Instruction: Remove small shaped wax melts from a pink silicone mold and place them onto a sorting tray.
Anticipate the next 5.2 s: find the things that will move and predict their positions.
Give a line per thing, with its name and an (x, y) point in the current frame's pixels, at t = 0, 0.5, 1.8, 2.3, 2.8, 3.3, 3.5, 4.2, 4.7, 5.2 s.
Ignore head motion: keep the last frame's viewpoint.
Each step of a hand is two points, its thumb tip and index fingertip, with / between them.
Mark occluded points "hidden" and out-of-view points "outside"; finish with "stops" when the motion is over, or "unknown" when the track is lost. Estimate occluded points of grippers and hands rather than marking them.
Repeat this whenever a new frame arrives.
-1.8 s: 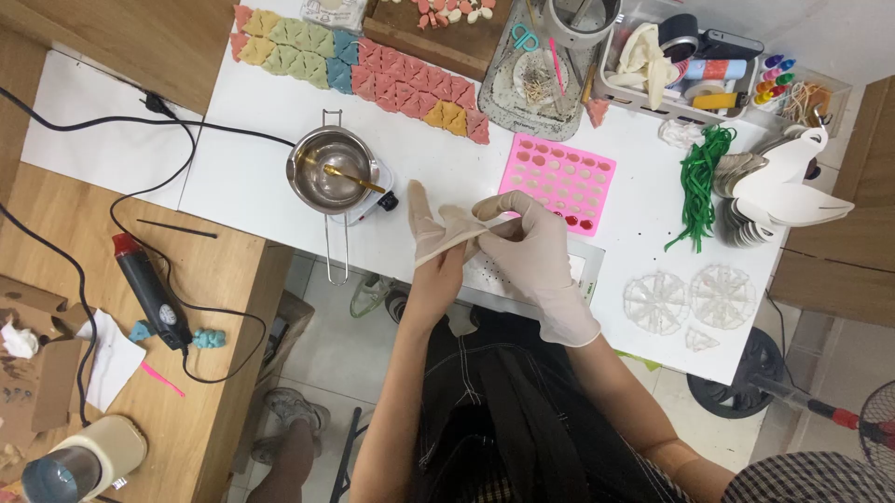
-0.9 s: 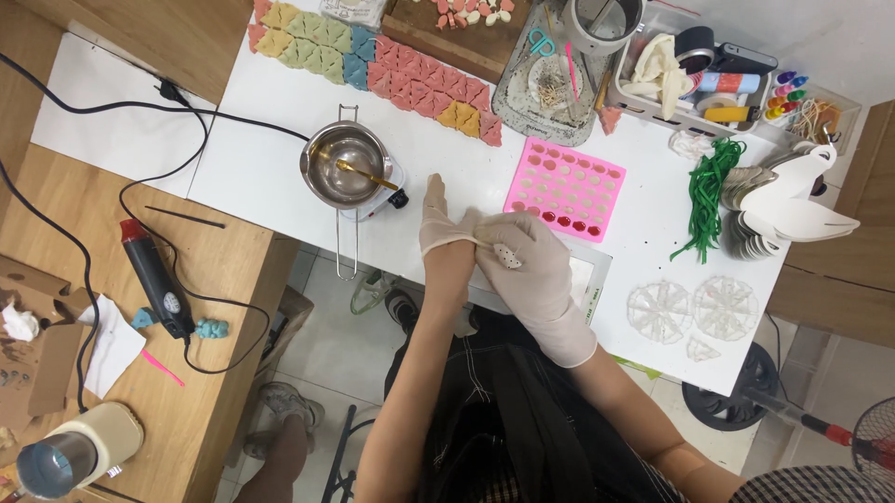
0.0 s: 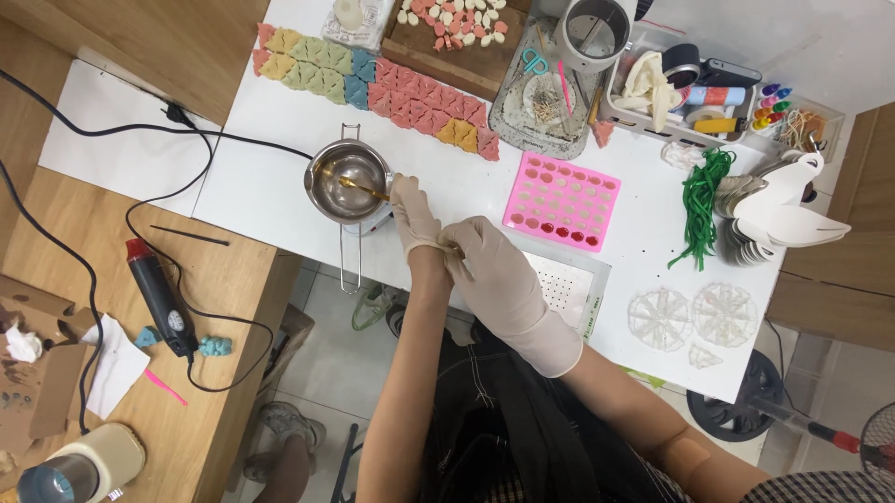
left hand: (404, 185)/(404, 177) (415, 171)/(380, 125) (112, 161)/outside (419, 260)/(471, 277) (398, 317)/(436, 318) (310, 306)/(472, 296) (308, 324)/(469, 294) (123, 292)/(263, 146) (224, 337)/(353, 137) (341, 210)/(297, 106)
right hand: (449, 256)/(446, 236) (447, 250)/(452, 236) (373, 323)/(361, 264) (411, 326)/(408, 338) (566, 428)/(543, 396) (486, 359)/(460, 329) (447, 334)/(421, 309) (337, 374)/(327, 243) (337, 336)/(317, 202) (382, 398)/(334, 305)

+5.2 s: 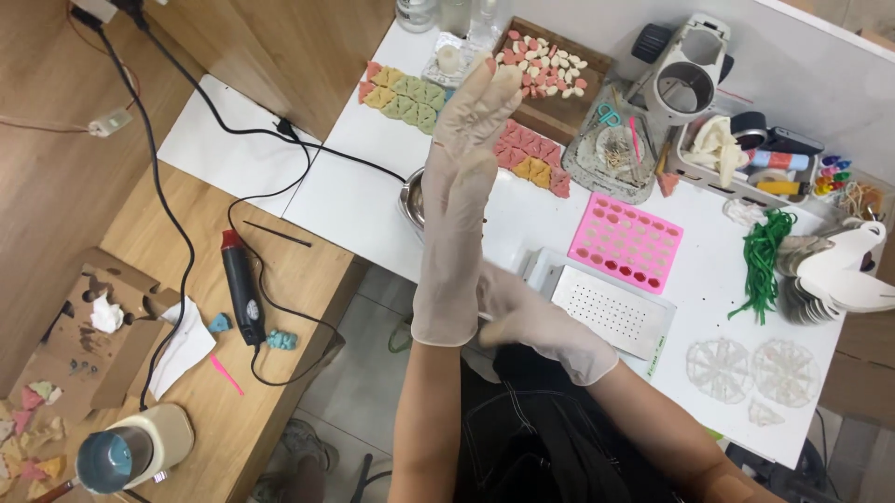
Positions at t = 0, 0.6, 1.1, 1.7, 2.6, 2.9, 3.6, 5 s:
blue wax clump: (281, 340) (281, 340) (281, 340) (281, 340) (281, 340) (281, 340) (281, 343) (413, 323)
left hand: (511, 175)/(477, 95) (470, 142)/(425, 117) (462, 174)/(475, 151) (447, 192)/(449, 174) (371, 229)/(372, 223) (340, 277)/(339, 271) (308, 329)/(286, 347) (447, 336)/(420, 300)
right hand: (471, 369)/(431, 283) (451, 315)/(479, 264) (479, 280)/(499, 272) (474, 255)/(476, 230) (448, 319)/(456, 311) (433, 384)/(429, 379) (419, 359)/(416, 343) (456, 303)/(438, 284)

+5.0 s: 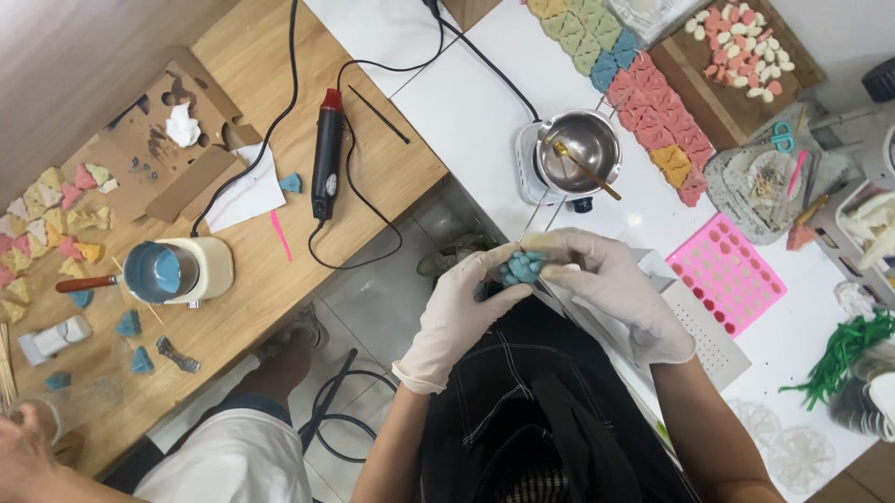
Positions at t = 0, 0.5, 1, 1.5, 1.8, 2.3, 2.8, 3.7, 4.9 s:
blue wax clump: (522, 267) (570, 249) (590, 178) (581, 161) stops
gold stirring spoon: (587, 169) (587, 169) (587, 169) (587, 169) (587, 169) (600, 193) (588, 163) (601, 152) (612, 142)
left hand: (527, 291)/(514, 244) (540, 306)/(519, 260) (523, 315)/(509, 282) (510, 298)/(495, 268) (506, 289)/(495, 260) (496, 285)/(489, 260) (513, 278)/(513, 252) (532, 245)/(518, 219) (522, 205)/(534, 211)
right hand: (546, 263)/(533, 236) (583, 263)/(565, 239) (593, 188)/(586, 165) (598, 189)/(594, 174) (611, 177)/(614, 164) (610, 214)/(638, 188) (593, 174)/(586, 165) (610, 144)/(604, 146) (632, 144)/(622, 139)

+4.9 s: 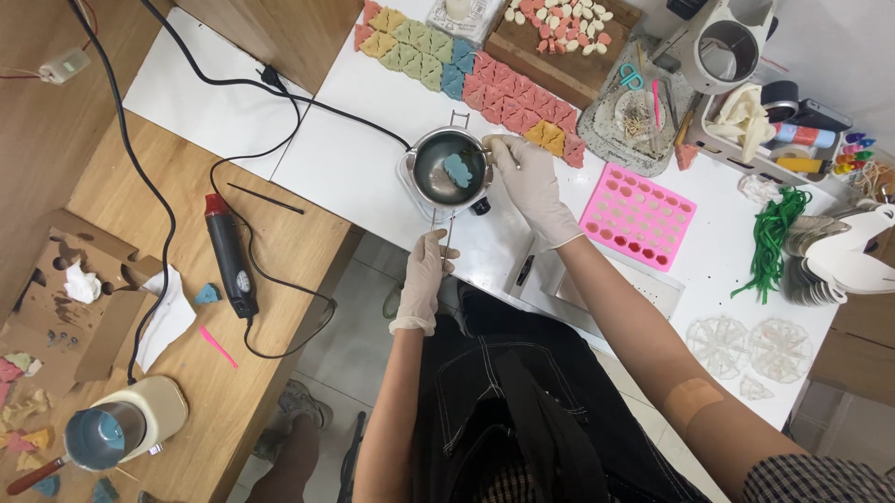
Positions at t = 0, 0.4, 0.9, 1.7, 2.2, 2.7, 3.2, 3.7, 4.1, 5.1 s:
gold stirring spoon: (478, 149) (462, 177) (462, 177) (462, 177) (467, 177) (465, 169) (485, 165) (479, 164) (481, 169) (467, 191)
left hand: (433, 234)/(449, 233) (431, 235)/(448, 234) (429, 236)/(445, 235) (429, 234)/(447, 233) (432, 237)/(450, 236) (440, 240)/(459, 239) (437, 237)/(455, 237) (435, 238)/(452, 239) (434, 239)/(451, 239) (412, 245)/(385, 228)
right hand: (494, 144)/(487, 142) (496, 198)/(497, 190) (489, 201)/(478, 204) (490, 202)/(480, 203) (505, 175)/(506, 160) (488, 165)/(477, 159) (515, 155)/(505, 153) (508, 155)/(496, 153) (513, 156)/(499, 156) (559, 257)/(555, 239)

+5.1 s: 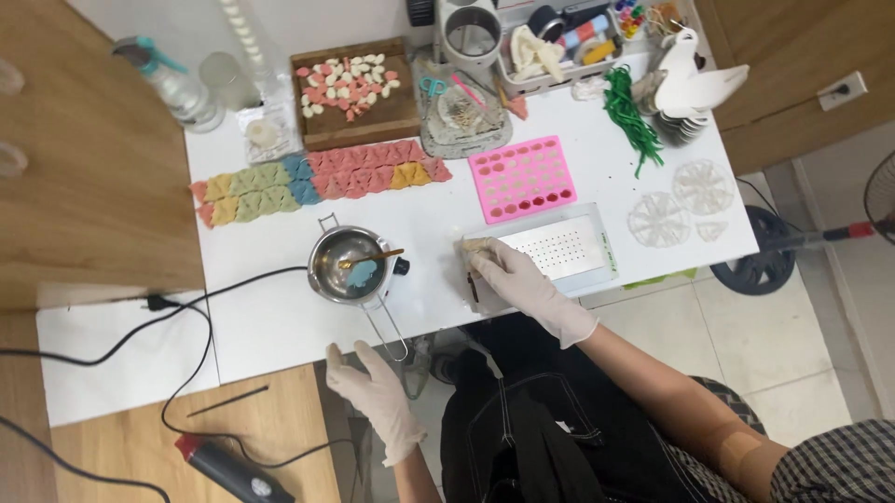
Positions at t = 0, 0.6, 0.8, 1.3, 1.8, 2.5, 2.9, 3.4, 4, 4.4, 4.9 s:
pink silicone mold: (522, 179) (522, 179) (522, 179) (522, 179) (522, 179) (522, 179) (522, 179) (531, 168) (533, 171) (537, 157) (536, 173)
left hand: (360, 346)/(331, 349) (439, 324)/(429, 299) (452, 304)/(440, 282) (483, 201)/(478, 193) (473, 217)/(467, 215) (486, 199)/(484, 201) (496, 198)/(490, 196) (497, 191)/(487, 189) (487, 197)/(484, 199) (488, 197)/(486, 199) (489, 194)/(488, 192)
right hand: (477, 261)/(466, 248) (585, 227)/(570, 224) (592, 210)/(577, 206) (635, 186)/(621, 187) (639, 197)/(622, 199) (594, 201)/(584, 202) (602, 201)/(591, 203) (605, 203)/(593, 205) (597, 188)/(586, 190) (568, 163)/(561, 164) (573, 176)/(570, 183)

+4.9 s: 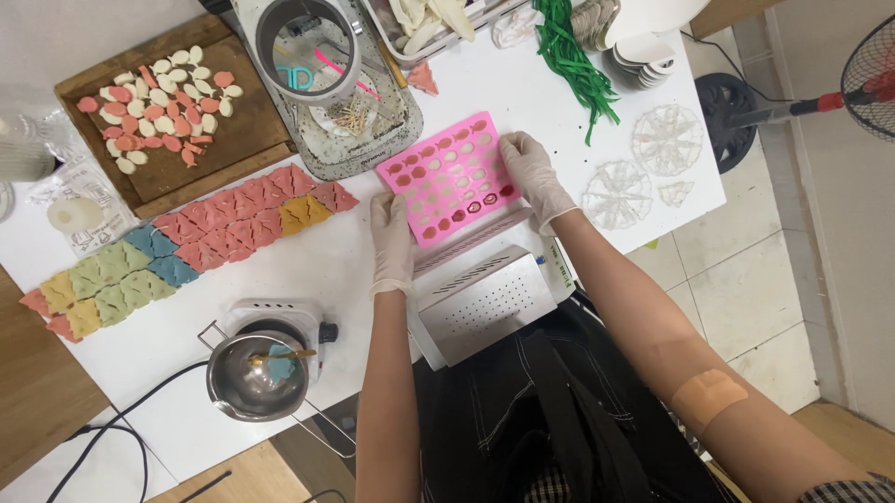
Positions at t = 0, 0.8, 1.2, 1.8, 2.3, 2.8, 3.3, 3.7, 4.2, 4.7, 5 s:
pink silicone mold: (449, 179) (494, 221) (504, 318) (489, 296) (471, 306) (472, 305) (476, 306) (478, 301) (479, 299) (485, 295) (491, 292)
small white wax melt: hidden hidden hidden hidden (430, 313) (430, 313) (435, 314) (434, 313) (435, 313) (453, 304) (517, 279)
left hand: (400, 200)/(399, 193) (405, 236)/(405, 229) (429, 336)/(429, 324) (420, 310)/(416, 300) (415, 312)/(412, 304) (415, 311)/(415, 302) (416, 309)/(419, 305) (417, 305)/(419, 299) stops
right hand: (502, 143)/(500, 147) (554, 152)/(550, 158) (548, 248)/(544, 253) (545, 235)/(542, 235) (461, 328)/(454, 308) (438, 336)/(434, 311) (441, 331)/(439, 303) (442, 328)/(437, 303) (440, 331)/(433, 303) (458, 323)/(453, 295) (530, 284)/(505, 286)

